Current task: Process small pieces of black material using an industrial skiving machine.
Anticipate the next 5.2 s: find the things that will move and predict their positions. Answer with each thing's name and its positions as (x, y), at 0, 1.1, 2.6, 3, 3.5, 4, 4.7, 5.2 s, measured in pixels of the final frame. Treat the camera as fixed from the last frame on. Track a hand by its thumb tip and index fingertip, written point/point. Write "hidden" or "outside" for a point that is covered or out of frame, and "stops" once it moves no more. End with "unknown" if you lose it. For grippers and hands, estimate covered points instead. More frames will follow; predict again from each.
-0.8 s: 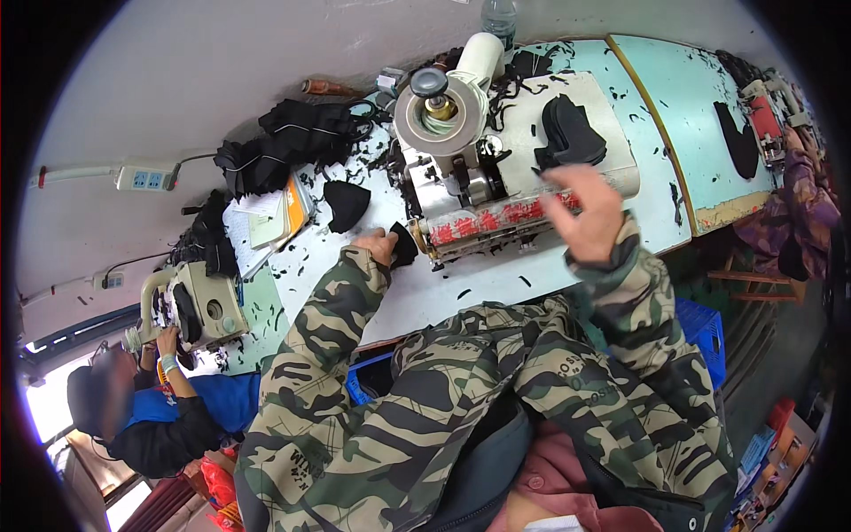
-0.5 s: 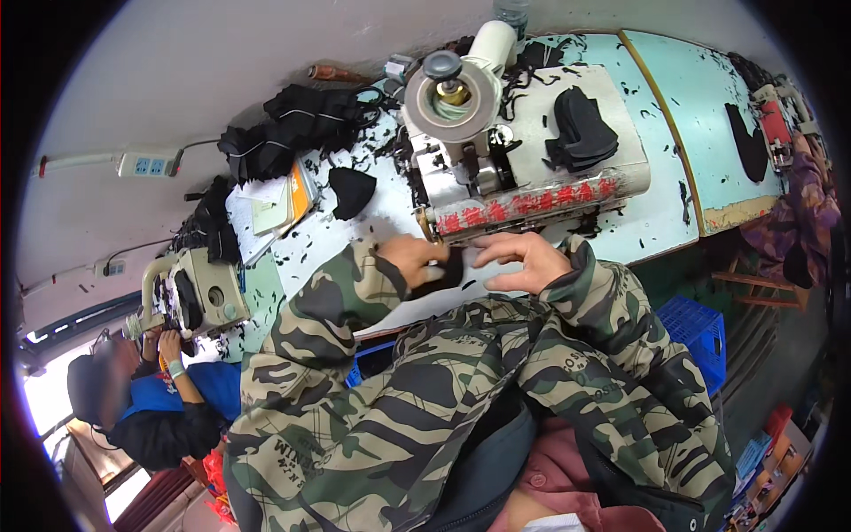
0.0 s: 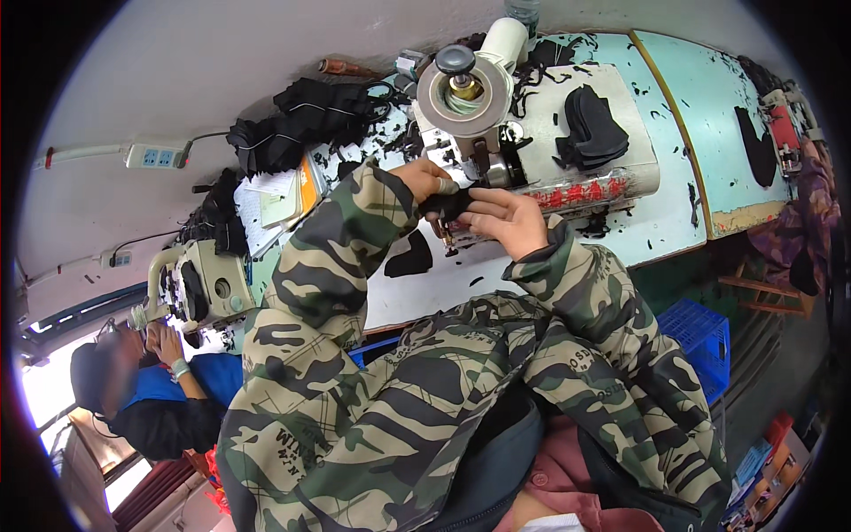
black material piece: (449, 205) (602, 129) (602, 129) (602, 129) hidden hidden hidden hidden
black material piece: (411, 257) (421, 256) (462, 195) (505, 183) (596, 127) stops
black material piece: hidden hidden (420, 248) (426, 247) (430, 246) (493, 233) (467, 195) (497, 194)
left hand: (458, 184)/(460, 196) (412, 265)/(408, 255) (468, 177)/(469, 190) (476, 179)/(480, 190) (421, 259)/(413, 245) (479, 246)/(482, 245) (467, 176)/(466, 189) (464, 173)/(469, 187)
right hand: (475, 217)/(471, 193) (541, 230)/(542, 214) (489, 210)/(487, 185) (515, 206)/(517, 186) (633, 152)/(621, 118) (509, 251)/(502, 237) (492, 207)/(496, 179) (509, 216)/(510, 198)

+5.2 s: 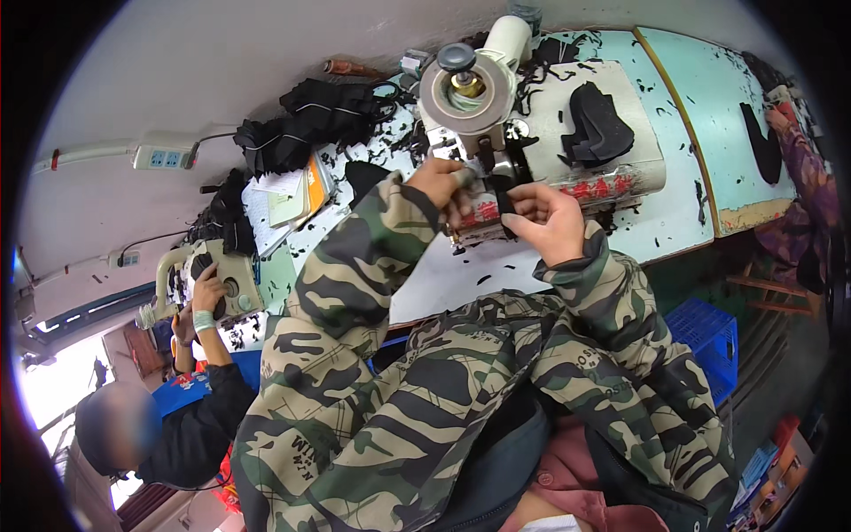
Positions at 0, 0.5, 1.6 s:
black material piece: (501, 193) (577, 118) hidden
stack of black material pieces: (596, 132) (596, 132) (491, 130)
left hand: (468, 173)/(474, 187) (569, 166)/(542, 140) (532, 156)/(467, 97)
right hand: (514, 215)/(515, 197) (619, 119)/(630, 95) (528, 145)/(517, 104)

